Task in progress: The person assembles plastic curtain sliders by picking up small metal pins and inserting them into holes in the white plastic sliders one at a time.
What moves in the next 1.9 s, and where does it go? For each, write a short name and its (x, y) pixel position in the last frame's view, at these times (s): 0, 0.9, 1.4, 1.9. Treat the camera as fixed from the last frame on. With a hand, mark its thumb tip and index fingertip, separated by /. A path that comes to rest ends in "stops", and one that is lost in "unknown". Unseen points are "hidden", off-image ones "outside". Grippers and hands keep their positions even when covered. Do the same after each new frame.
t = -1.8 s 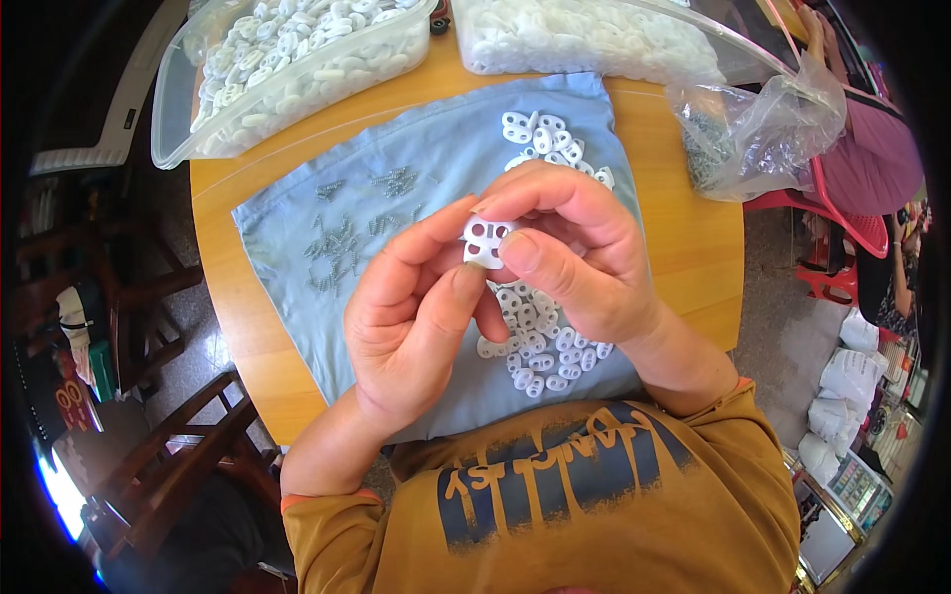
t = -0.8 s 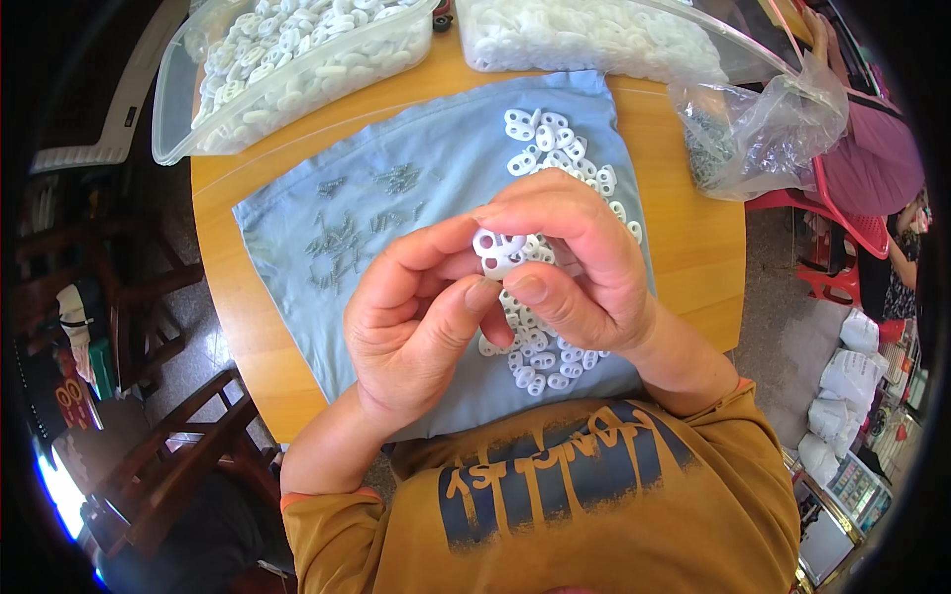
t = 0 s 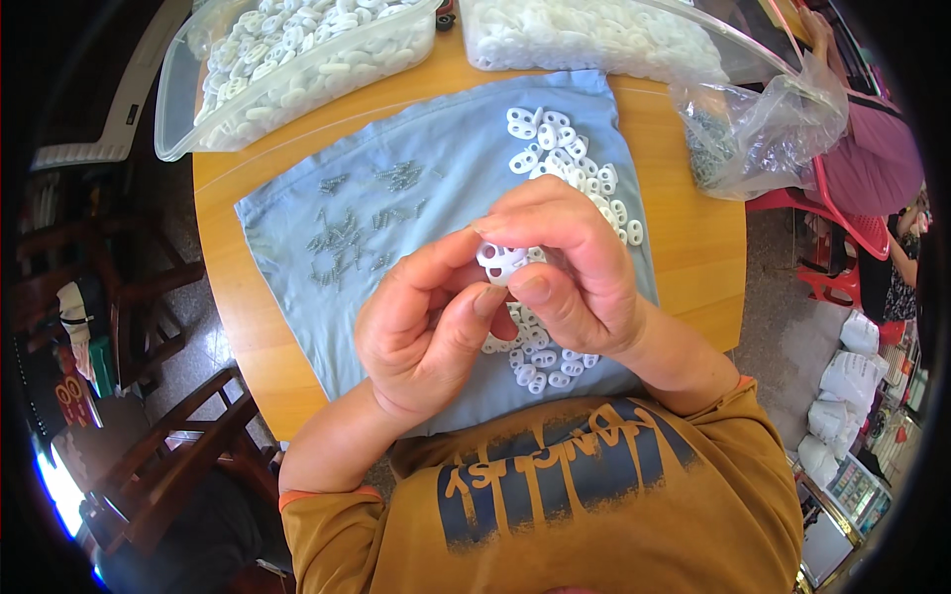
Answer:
left hand: (488, 299)/(470, 222) (499, 303)/(481, 233) (499, 301)/(487, 240) (496, 305)/(490, 253)
right hand: (510, 283)/(490, 231) (531, 285)/(505, 240) (523, 280)/(511, 251) (531, 300)/(512, 254)

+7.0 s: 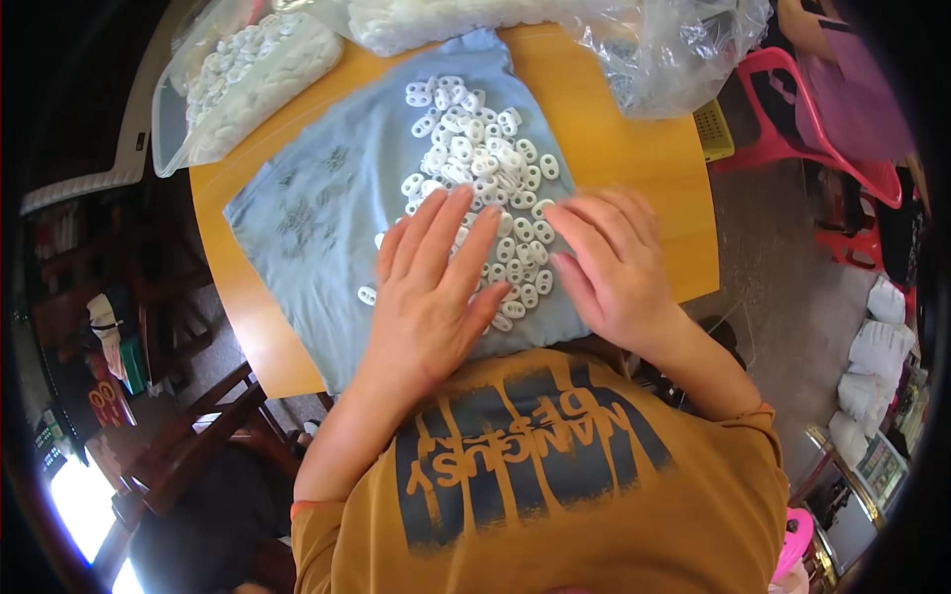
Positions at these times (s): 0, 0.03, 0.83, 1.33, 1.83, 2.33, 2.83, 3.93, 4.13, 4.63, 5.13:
pile of white plastic sliders: (483, 193) (486, 193) (486, 192) (506, 215) (494, 225) (490, 227) (514, 209) (481, 231) stops
left hand: (480, 285)/(474, 222) (494, 278)/(490, 211) (508, 266)/(504, 194) (536, 223)/(534, 148) (505, 176)/(498, 97) (501, 200)/(488, 127) (533, 248)/(519, 163) (378, 255)/(371, 233) (400, 244)/(392, 222) (415, 247)/(407, 222) (423, 246)/(416, 234)
right hand: (570, 255)/(561, 216) (567, 252)/(557, 210) (572, 250)/(566, 188) (566, 248)/(564, 188) (557, 244)/(560, 185) (557, 247)/(560, 190) (577, 242)/(574, 186) (598, 232)/(589, 195) (591, 239)/(582, 208) (574, 248)/(561, 221) (502, 219)/(481, 193)

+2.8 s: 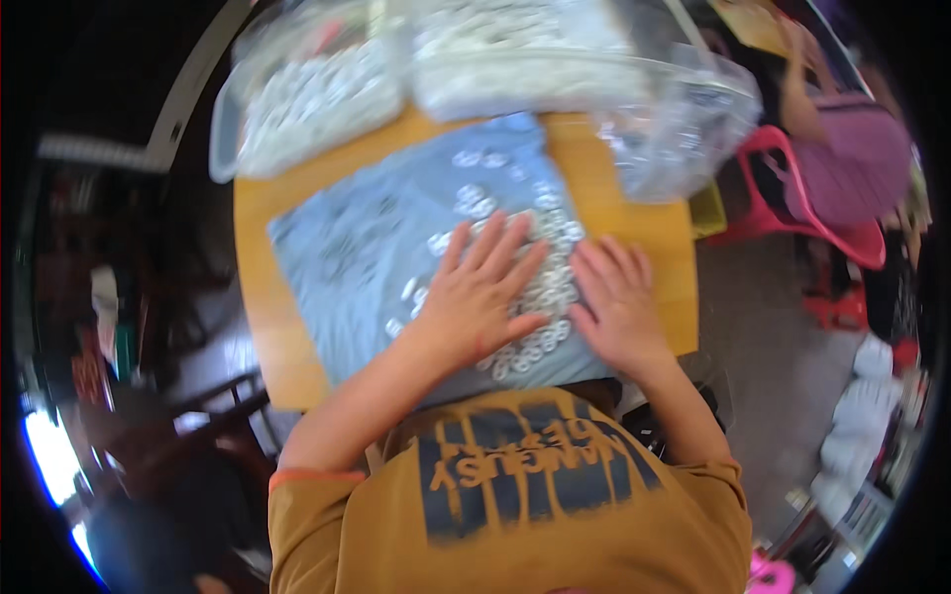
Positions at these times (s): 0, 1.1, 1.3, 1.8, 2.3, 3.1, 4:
small metal pin: hidden hidden hidden hidden hidden (399, 230) (357, 299)
pile of white plastic sliders: (523, 275) (495, 292) stops
left hand: (537, 309)/(531, 236) (404, 302)/(402, 282) (425, 295)/(421, 275) (438, 299)/(434, 277) (444, 299)/(440, 288) (378, 332)/(373, 320) (361, 305)/(353, 282)
right hand: (574, 307)/(575, 259) (593, 298)/(587, 267) (587, 304)/(581, 278) (571, 311)/(563, 288) (517, 283)/(504, 262) (411, 223)/(413, 219) (371, 297)/(370, 286)

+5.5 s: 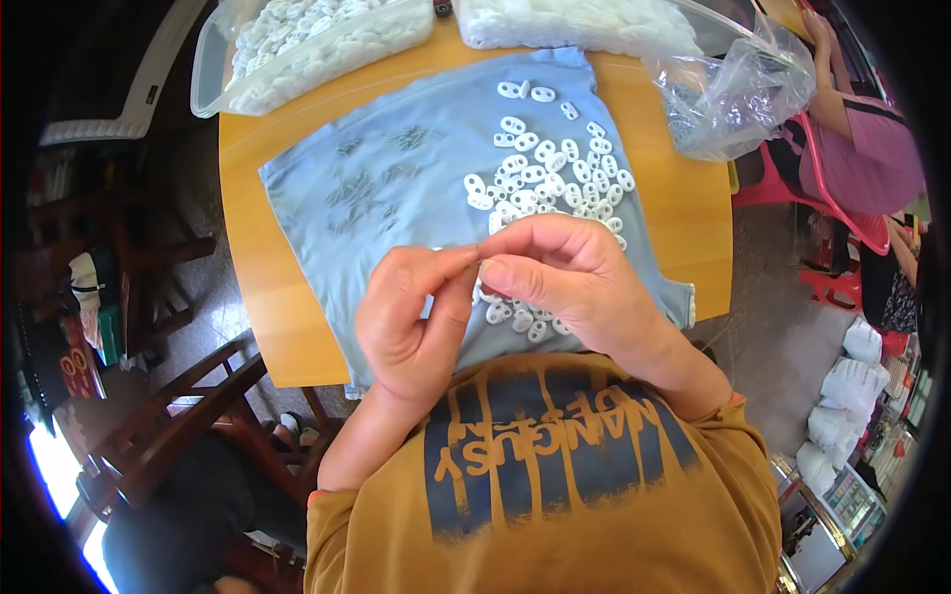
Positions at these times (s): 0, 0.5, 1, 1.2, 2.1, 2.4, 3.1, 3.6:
small metal pin: hidden (524, 265) (525, 267) (523, 269) (530, 276) (530, 275) (529, 283) (523, 284)
left hand: (464, 269)/(468, 248) (489, 274)/(489, 226) (496, 279)/(500, 247) (496, 279)/(496, 249) (511, 284)/(511, 259) (508, 278)/(507, 255) (501, 296)/(505, 259) (498, 289)/(503, 264)
right hand: (496, 267)/(473, 255) (547, 266)/(538, 260) (542, 274)/(535, 262) (541, 277)/(533, 265) (547, 277)/(551, 266) (542, 279)/(550, 264) (541, 287)/(551, 272) (535, 293)/(542, 276)

